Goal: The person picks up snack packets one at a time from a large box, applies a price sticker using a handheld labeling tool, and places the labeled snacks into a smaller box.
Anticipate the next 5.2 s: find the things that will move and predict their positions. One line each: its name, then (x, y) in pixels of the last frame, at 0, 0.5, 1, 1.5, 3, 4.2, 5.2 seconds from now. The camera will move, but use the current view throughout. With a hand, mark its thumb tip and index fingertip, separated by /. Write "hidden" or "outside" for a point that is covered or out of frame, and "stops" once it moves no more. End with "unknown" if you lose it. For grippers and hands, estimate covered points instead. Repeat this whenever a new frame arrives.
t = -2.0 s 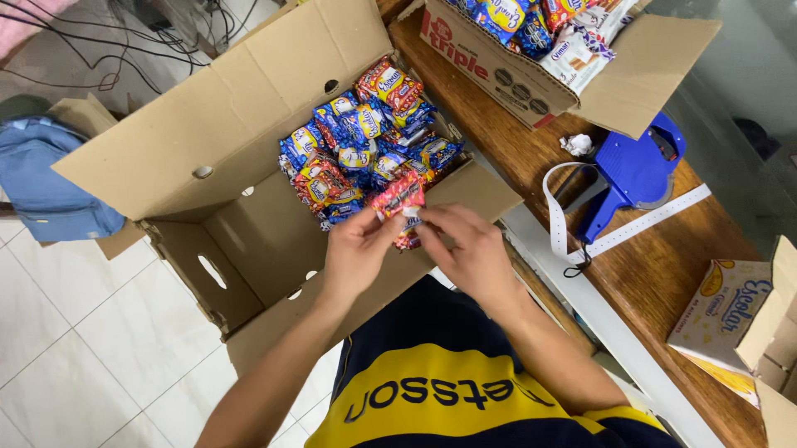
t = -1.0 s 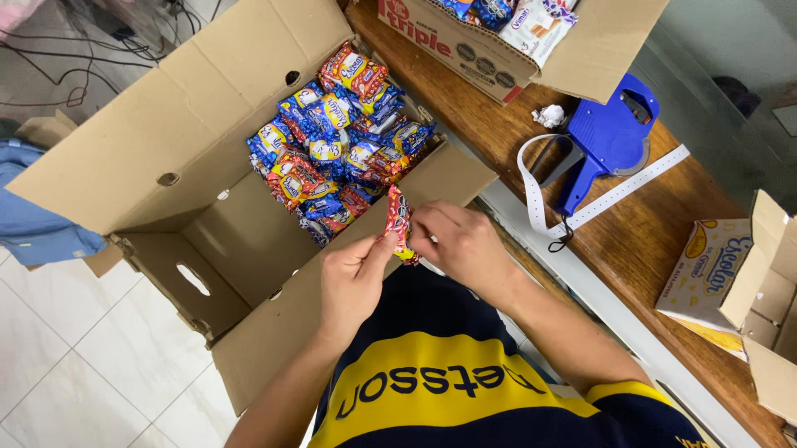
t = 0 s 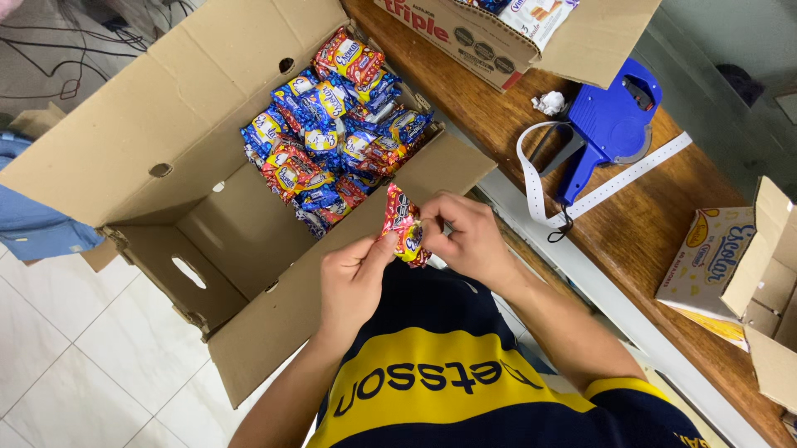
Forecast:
red snack packet: (403, 228) (410, 227) (414, 221) (420, 217) (434, 221) (546, 248) (583, 291)
blue price labeling gun: (608, 124) (608, 124) (608, 124) (608, 124) (626, 152) (604, 338) (620, 357)
left hand: (394, 236)/(403, 245) (389, 231)/(397, 231) (394, 221)/(399, 222) (399, 222)/(403, 222) (451, 236)/(430, 201) (553, 263)/(547, 235) (572, 289)/(585, 269)
right hand: (423, 218)/(423, 227) (457, 210)/(453, 216) (485, 203)/(484, 202) (557, 94)/(566, 113) (618, 196)/(622, 204) (591, 374)/(589, 336) (623, 418)/(631, 362)

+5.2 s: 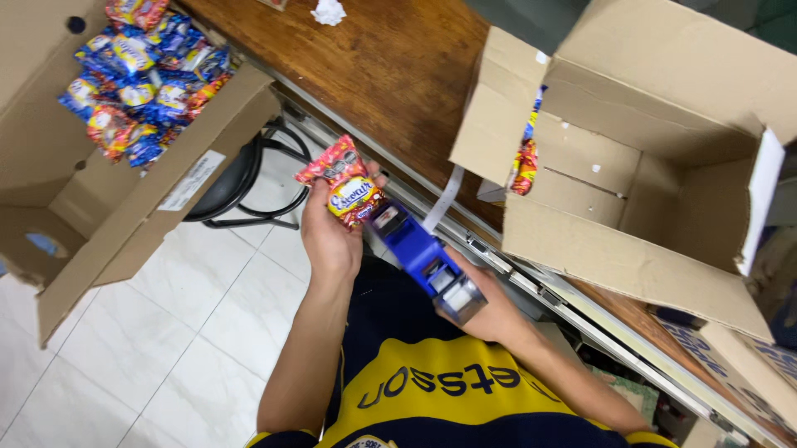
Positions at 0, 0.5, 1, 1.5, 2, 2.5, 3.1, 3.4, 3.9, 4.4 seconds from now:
red snack packet: (345, 184) (312, 170) (281, 116) (269, 107) (304, 128) (630, 117) (553, 172) (546, 175) stops
blue price labeling gun: (423, 255) (414, 169) (416, 62) (414, 45) stops
left hand: (323, 181)/(346, 162) (313, 179)/(302, 147) (284, 123)/(279, 99) (278, 121)/(281, 102) (312, 146)/(321, 108) (444, 189)/(454, 161) (520, 190)/(523, 155) (523, 177)/(523, 145) (532, 166)/(526, 136) (528, 171)/(515, 145)
right hand: (433, 316)/(432, 257) (401, 229)/(410, 194) (384, 92)/(419, 92) (390, 91)/(457, 52) (317, 169)/(366, 91) (591, 171)/(657, 101) (556, 178)/(570, 145) (542, 187)/(535, 176) (551, 172)/(546, 172) (592, 161)/(590, 146)

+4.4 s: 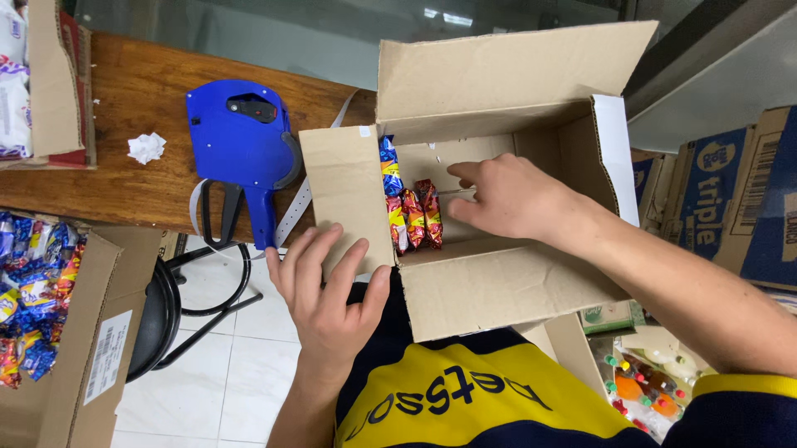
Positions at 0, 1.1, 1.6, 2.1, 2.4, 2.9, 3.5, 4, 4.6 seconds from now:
blue snack packet: outside outside outside outside outside outside (115, 358) (180, 329) (182, 338)
left hand: (391, 266)/(368, 245) outside (1, 398)/(6, 380) outside outside outside (87, 370)/(105, 386) (162, 340)/(174, 355) (164, 350)/(180, 359)
right hand: (456, 202)/(454, 175) outside outside outside outside outside (80, 362)/(85, 358) (153, 339)/(163, 331) (153, 348)/(159, 347)

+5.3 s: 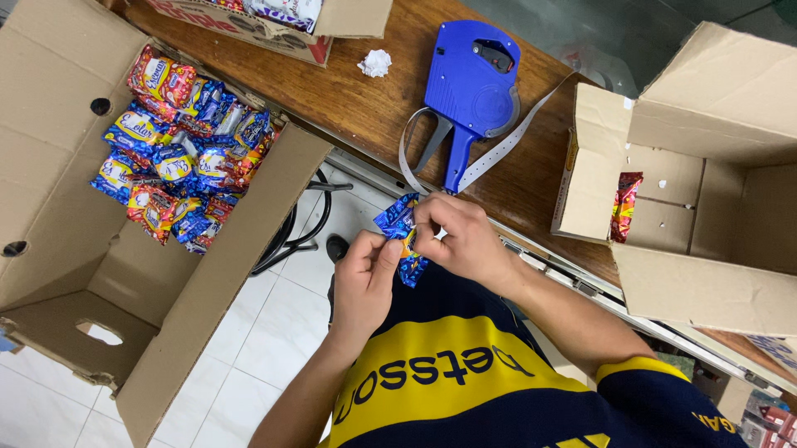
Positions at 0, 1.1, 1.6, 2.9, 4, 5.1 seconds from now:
blue price labeling gun: (472, 86) (472, 86) (472, 86) (473, 84) (495, 168) (423, 253)
blue snack packet: (405, 239) (376, 252) (315, 267) (366, 229) (372, 201) (373, 178)
left hand: (393, 245)/(395, 251) (355, 262)/(363, 262) (297, 280)/(306, 287) (368, 228)/(350, 209) (381, 202)/(361, 190) (366, 172)/(372, 165)
right hand: (413, 220)/(421, 231) (409, 134)/(409, 141) (374, 72)/(388, 70) (447, 148)/(475, 148) (468, 240)/(465, 213) (401, 292)/(419, 288)

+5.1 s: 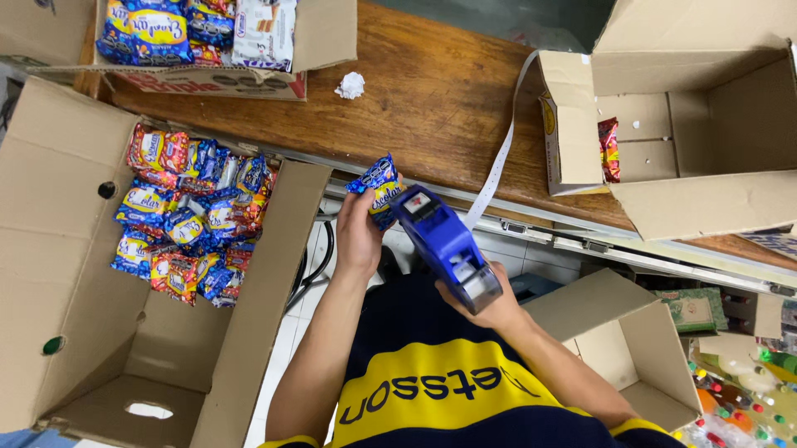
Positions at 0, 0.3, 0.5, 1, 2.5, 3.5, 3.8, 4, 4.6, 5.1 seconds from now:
red snack packet: (609, 149) (609, 149) (609, 149) (609, 149) (609, 149) (609, 149) (609, 149) (609, 149) (624, 155) (610, 164)
blue price labeling gun: (445, 246) (430, 246) (429, 250) (451, 155) (436, 93) stops
blue snack packet: (380, 190) (379, 189) (373, 194) (357, 204) outside (610, 116) (600, 112) (597, 109) (606, 106) (606, 106)
left hand: (373, 186)/(376, 179) (373, 194)/(377, 184) (362, 190)/(363, 176) (366, 201)/(354, 187) (785, 223)/outside (682, 202)/(661, 186) stops
right hand: (433, 289)/(448, 281) (431, 293)/(443, 236) (435, 291)/(439, 236) (435, 198)/(447, 169) (787, 172)/(791, 118) (613, 109)/(610, 91) (607, 107)/(599, 99) (605, 131)/(596, 95) (638, 143)/(627, 120) (634, 163)/(617, 145)

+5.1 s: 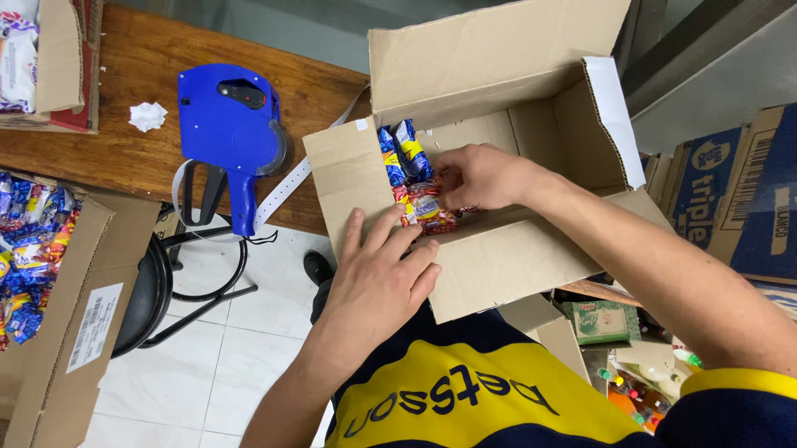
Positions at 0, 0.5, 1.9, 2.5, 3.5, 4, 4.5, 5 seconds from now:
red snack packet: (446, 199) (425, 209) (440, 195) (427, 198) (366, 218) hidden hidden hidden
red snack packet: outside outside outside outside outside outside (10, 310) outside
left hand: (438, 268)/(433, 246) (436, 267)/(435, 245) (427, 265)/(424, 244) (415, 260)/(417, 243) (299, 305)/(285, 293) (5, 409)/(9, 385) (4, 323)/outside outside
right hand: (441, 207)/(435, 184) (430, 207)/(402, 156) (445, 184)/(438, 161) (430, 211)/(429, 207) (420, 255)/(408, 196) (53, 343)/(37, 322) outside outside

